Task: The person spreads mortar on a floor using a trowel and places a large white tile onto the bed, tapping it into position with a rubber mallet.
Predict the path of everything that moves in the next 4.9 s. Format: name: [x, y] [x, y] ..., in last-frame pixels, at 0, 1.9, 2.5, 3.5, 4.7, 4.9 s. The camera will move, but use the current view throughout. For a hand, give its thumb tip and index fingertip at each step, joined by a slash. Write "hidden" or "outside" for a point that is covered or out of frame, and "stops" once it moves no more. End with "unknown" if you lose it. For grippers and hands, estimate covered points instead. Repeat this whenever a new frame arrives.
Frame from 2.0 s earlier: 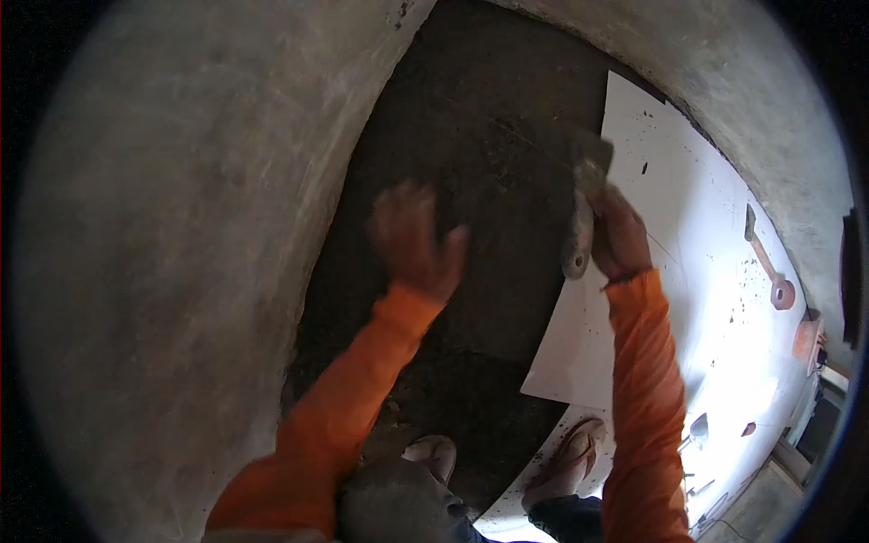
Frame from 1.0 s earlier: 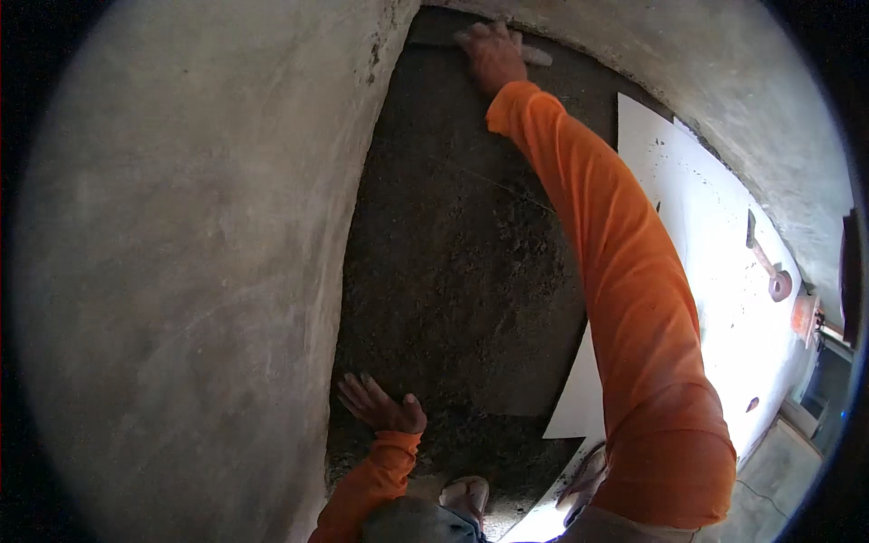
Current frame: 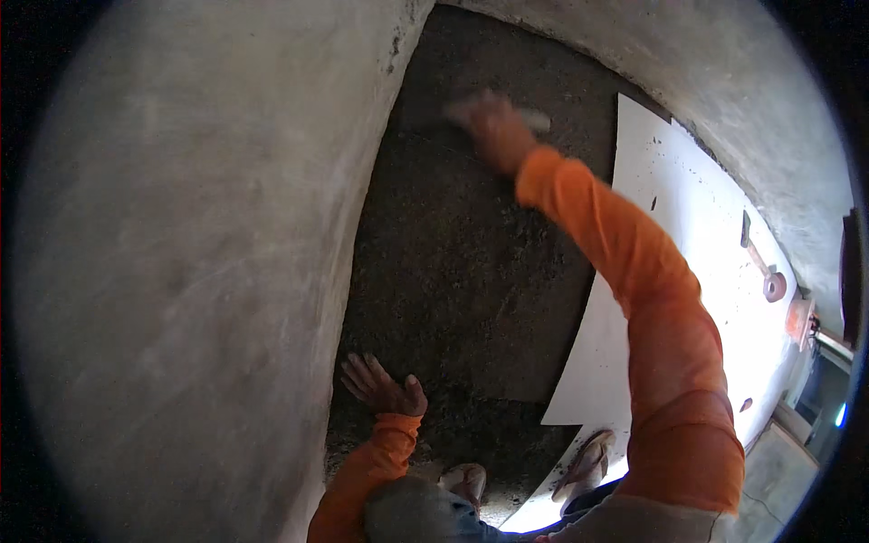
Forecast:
metal trowel with wooden handle: [482, 118] [569, 87] [582, 73] [595, 123] [532, 140] [537, 123]
right hand: [483, 113]/[468, 93] [549, 110]/[549, 90] [572, 83]/[573, 67] [582, 138]/[584, 125] [543, 146]/[533, 124] [543, 142]/[535, 120]

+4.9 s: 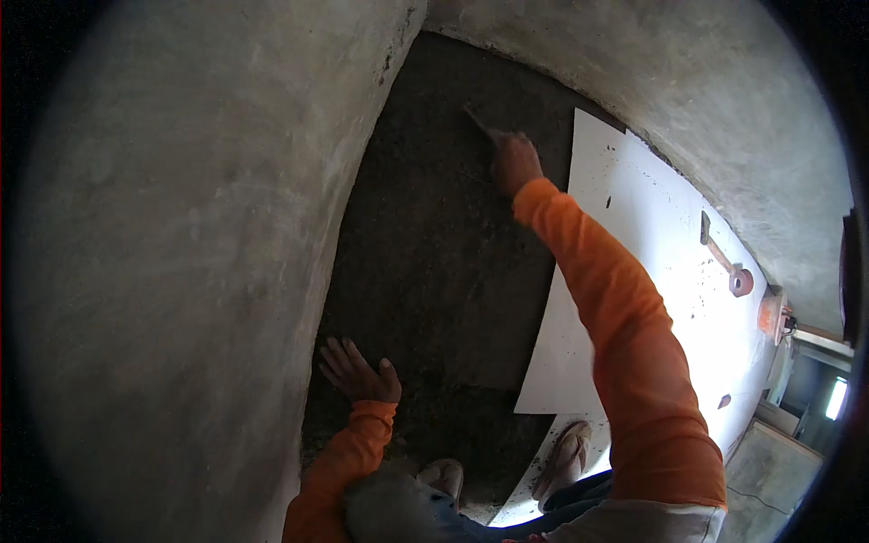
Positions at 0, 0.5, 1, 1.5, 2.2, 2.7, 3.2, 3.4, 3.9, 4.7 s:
metal trowel with wooden handle: [496, 136] [491, 99] [447, 166] [506, 107] [442, 190] [501, 187] [486, 175] [513, 156] [449, 153] [512, 255]
right hand: [500, 152]/[494, 134] [487, 123]/[469, 101] [461, 170]/[443, 148] [498, 133]/[487, 108] [434, 218]/[413, 193] [488, 212]/[473, 186] [491, 185]/[485, 161] [503, 168]/[500, 143] [444, 159]/[431, 130] [502, 286]/[497, 255]

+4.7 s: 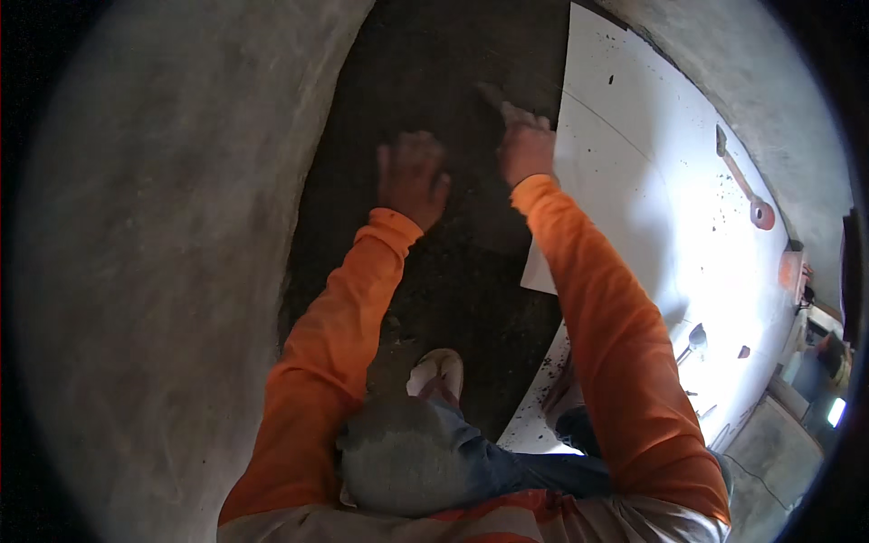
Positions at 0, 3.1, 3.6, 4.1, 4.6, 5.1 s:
metal trowel with wooden handle: [513, 115] [428, 26] [414, 62] [375, 210] [402, 288] [396, 352]
right hand: [504, 147]/[497, 115] [418, 43]/[399, 27] [404, 64]/[389, 48] [358, 234]/[337, 215] [387, 297]/[367, 276] [512, 297]/[520, 289]

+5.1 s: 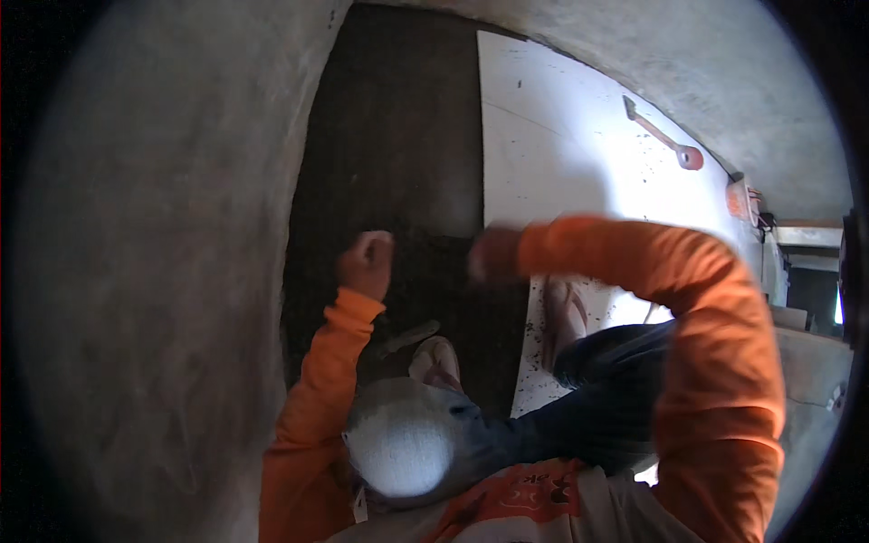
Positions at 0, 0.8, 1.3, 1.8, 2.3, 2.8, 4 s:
large white tile: [550, 130] [561, 136] [529, 124] [471, 108] [448, 98] [436, 99] [430, 107]
left hand: [391, 244]/[387, 244] [473, 266]/[472, 281] [436, 245]/[433, 254] [343, 228]/[341, 236] [300, 229]/[310, 243] [286, 241]/[298, 248] [282, 240]/[292, 252]
right hand: [487, 272]/[492, 265] [641, 153]/[643, 160] [624, 123]/[619, 145] [574, 104]/[570, 123] [549, 87]/[549, 110] [531, 93]/[541, 112] [510, 98]/[522, 107]

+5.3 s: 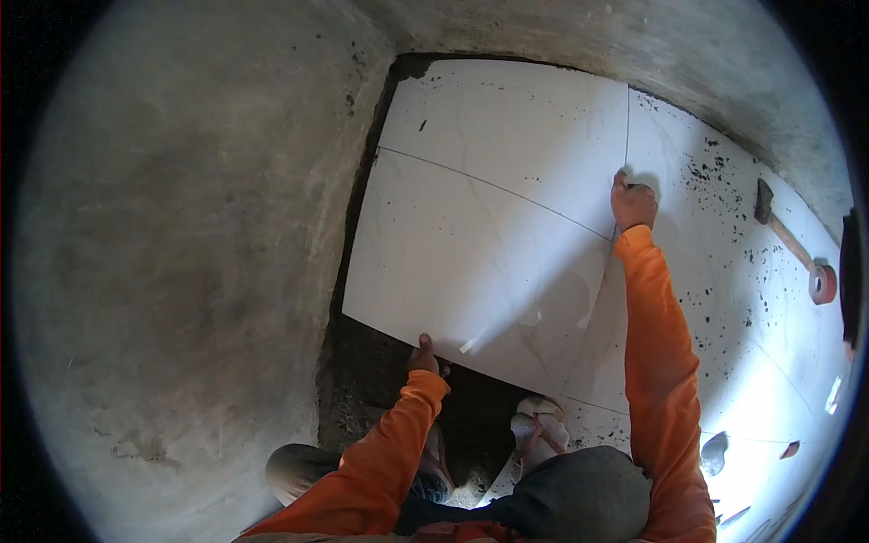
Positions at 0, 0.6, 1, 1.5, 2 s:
large white tile: [489, 185] [492, 184] [495, 185] [496, 180] [520, 186]
left hand: [426, 329]/[439, 346] [414, 327]/[431, 341] [422, 333]/[436, 342] [426, 328]/[440, 341] [446, 339]/[456, 348]
right hand: [619, 171]/[634, 191] [603, 189]/[627, 195] [611, 180]/[631, 192] [613, 175]/[632, 190] [624, 191]/[644, 214]

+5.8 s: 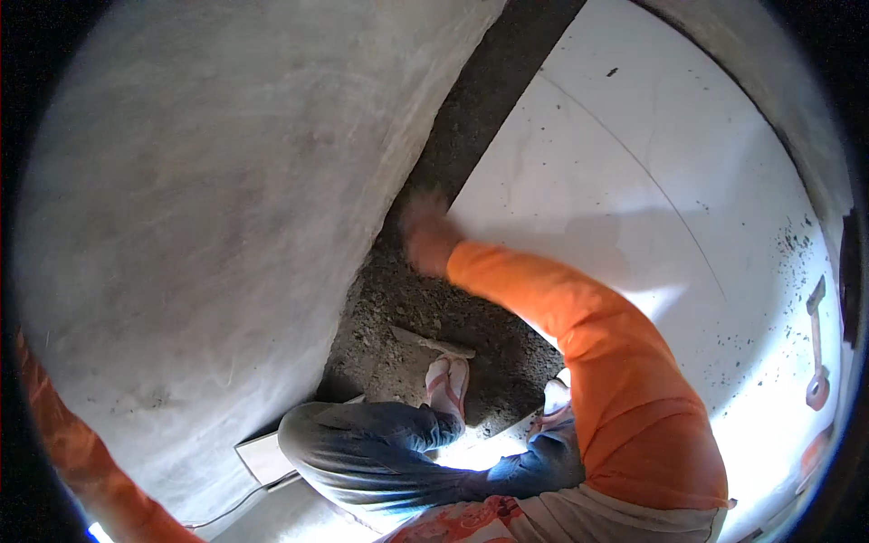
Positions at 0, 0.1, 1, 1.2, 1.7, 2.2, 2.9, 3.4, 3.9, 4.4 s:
large white tile: [627, 156] [627, 156] [673, 196] [658, 186] [657, 194] [625, 150] [645, 156] [638, 157] [643, 161] [652, 169]
right hand: [420, 248]/[417, 233] [426, 332]/[417, 322] [767, 216]/[761, 236] [769, 207]/[757, 228] [774, 214]/[751, 226] [754, 181]/[736, 199] [727, 165]/[724, 183] [716, 157]/[707, 167] [720, 159]/[714, 176] [727, 185]/[735, 189]

